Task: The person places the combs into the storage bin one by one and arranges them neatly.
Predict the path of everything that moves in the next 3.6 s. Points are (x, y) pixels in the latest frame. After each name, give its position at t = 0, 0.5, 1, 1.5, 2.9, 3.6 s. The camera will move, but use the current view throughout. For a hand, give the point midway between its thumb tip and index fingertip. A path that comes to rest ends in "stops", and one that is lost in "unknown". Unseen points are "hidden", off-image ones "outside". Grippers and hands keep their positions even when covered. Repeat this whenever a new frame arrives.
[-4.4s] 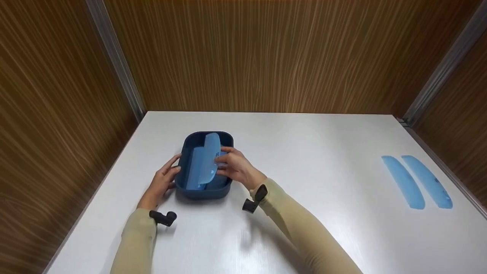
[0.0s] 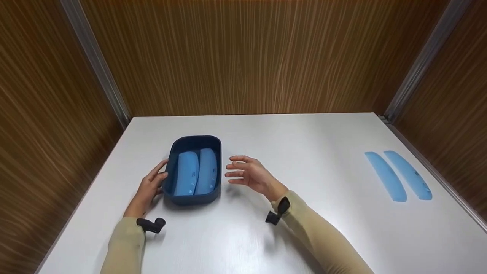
right hand: (235, 159) (245, 162) (255, 166) (270, 169) (307, 169) (328, 168)

